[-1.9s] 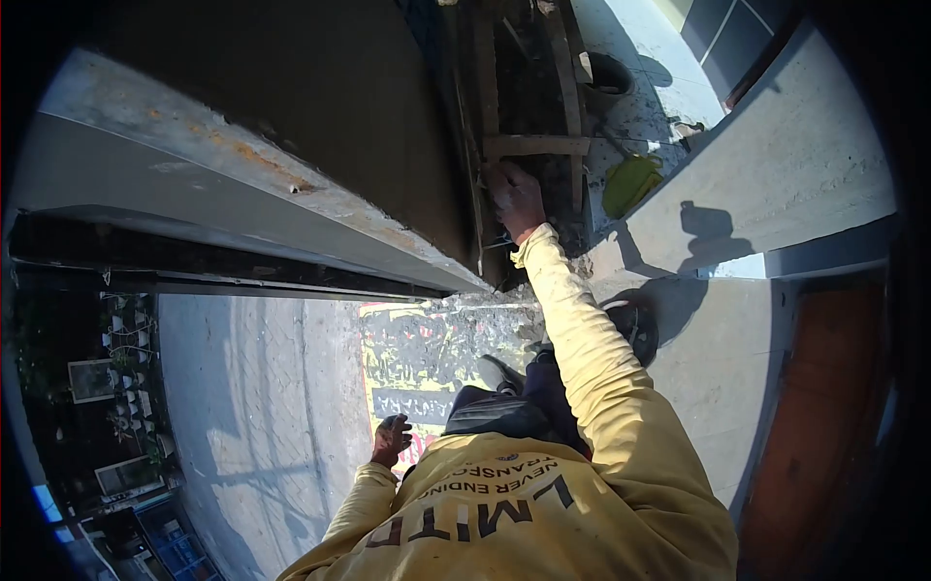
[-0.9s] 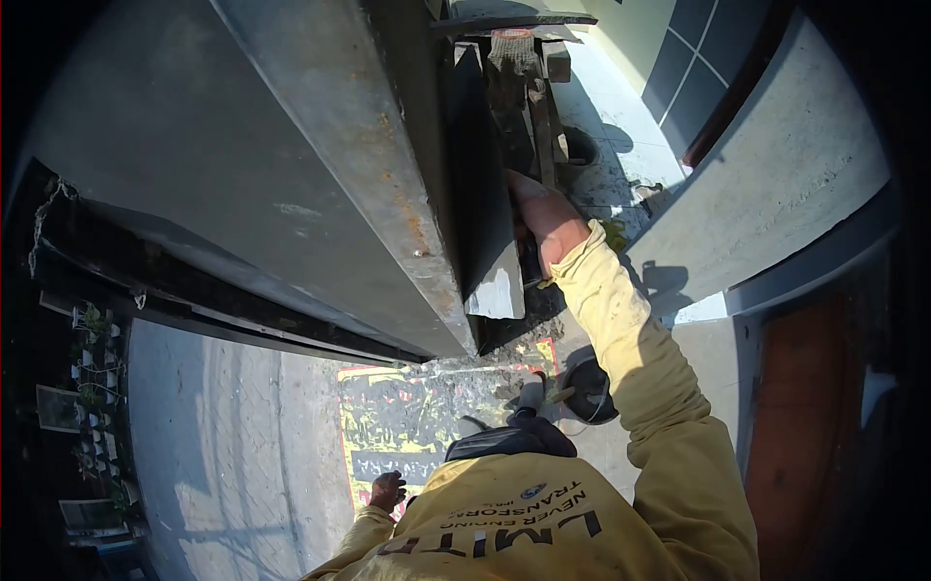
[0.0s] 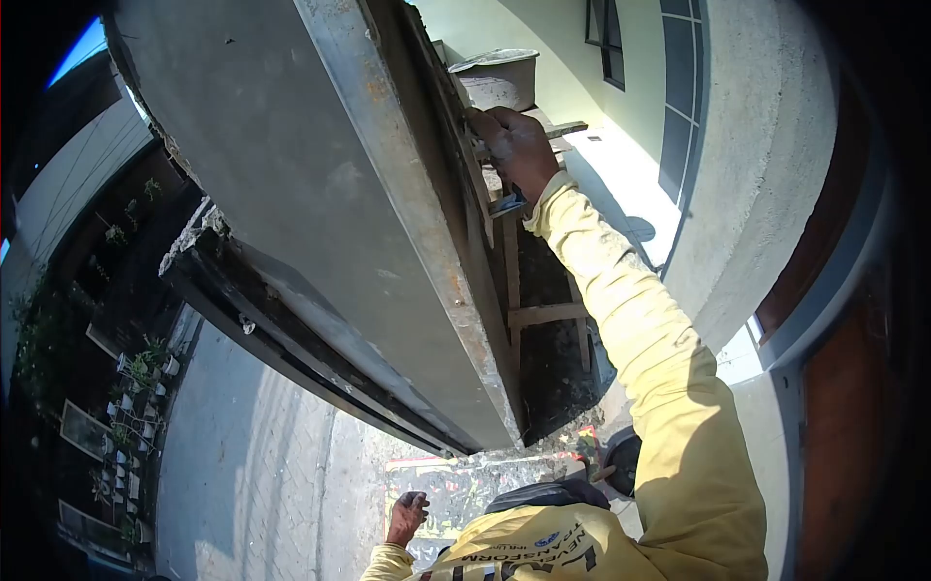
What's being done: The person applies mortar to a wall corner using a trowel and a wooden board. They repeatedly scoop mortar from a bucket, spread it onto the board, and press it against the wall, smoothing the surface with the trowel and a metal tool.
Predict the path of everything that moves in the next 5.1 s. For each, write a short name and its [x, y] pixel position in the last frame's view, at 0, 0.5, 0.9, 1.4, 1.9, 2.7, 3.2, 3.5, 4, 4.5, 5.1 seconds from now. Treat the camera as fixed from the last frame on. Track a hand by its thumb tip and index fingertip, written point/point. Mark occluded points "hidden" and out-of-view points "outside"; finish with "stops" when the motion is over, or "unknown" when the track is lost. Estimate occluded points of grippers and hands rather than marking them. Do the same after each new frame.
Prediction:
long rectangular steel finishing trowel: [468, 145] [519, 281] [474, 164] [472, 50] [373, 137] [453, 151] [447, 211] [503, 277] [455, 159] [491, 262] [481, 166]
left hand: [423, 495]/[424, 496] [184, 126]/[188, 97] outside outside outside outside outside outside outside outside outside
right hand: [475, 117]/[475, 128] [534, 281]/[521, 301] [485, 132]/[491, 165] outside/[488, 11] [431, 185]/[442, 176] [465, 138]/[472, 157] [473, 211]/[482, 222] [513, 286]/[519, 286] [467, 147]/[472, 156] [506, 244]/[500, 266] [500, 150]/[493, 166]

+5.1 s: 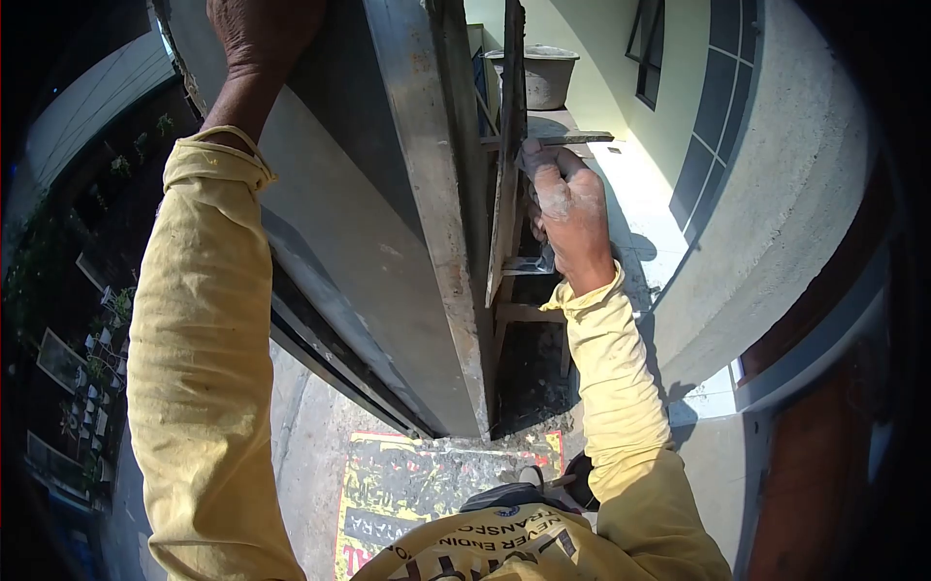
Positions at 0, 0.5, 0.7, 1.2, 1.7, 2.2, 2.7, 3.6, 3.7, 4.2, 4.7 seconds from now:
long rectangular steel finishing trowel: [508, 160] [507, 270] [468, 212] [490, 286] [491, 197] [476, 108] [513, 200] [533, 431] [561, 457] [650, 546] outside
left hand: outside outside outside outside outside outside outside outside [128, 80]/[126, 56] [555, 498]/[542, 493] [570, 491]/[570, 486]
right hand: [531, 148]/[520, 162] [511, 309]/[527, 297] [493, 250]/[509, 241] [498, 283]/[502, 292] [516, 173]/[501, 204] [505, 78]/[518, 131] [528, 219]/[532, 227] [536, 431]/[545, 439] [565, 462]/[573, 471] [653, 545]/[662, 549] outside

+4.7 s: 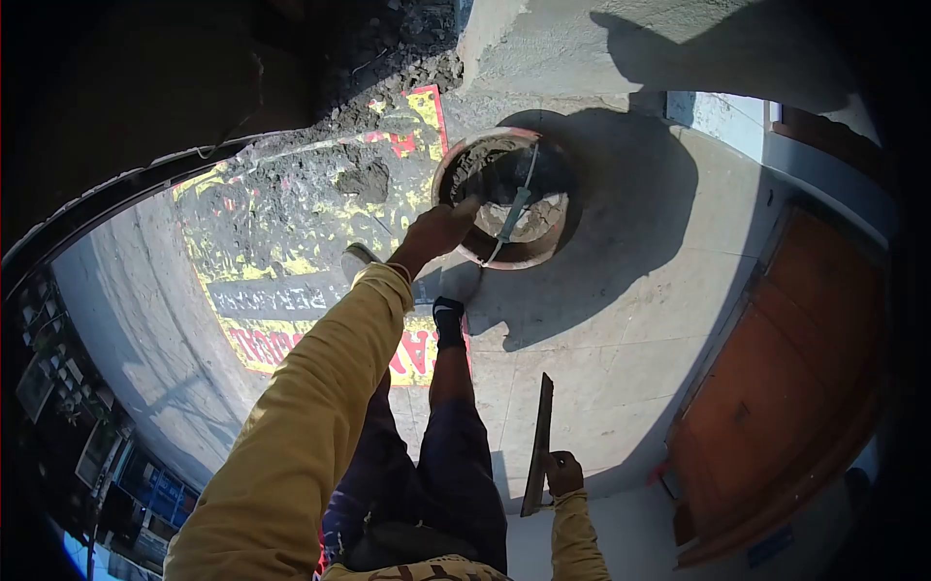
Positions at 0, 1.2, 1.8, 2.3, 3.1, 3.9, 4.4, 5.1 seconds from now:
long rectangular steel finishing trowel: [540, 444] [534, 427] [544, 393] [539, 306] hidden hidden hidden hidden
wooden-handled scooping trowel: [479, 192] [512, 200] [466, 209] [449, 233] [510, 305] [500, 240] [542, 266] [505, 222]
left hand: [454, 221]/[455, 206] [515, 191]/[512, 210] [443, 240]/[443, 235] [419, 275]/[425, 262] [446, 285]/[459, 264] [447, 294]/[430, 270] [431, 296]/[440, 274] [430, 262]/[429, 234]
right hand: [543, 453]/[552, 458] [538, 434]/[542, 437] [546, 425]/[531, 410] [546, 325]/[538, 310] unknown

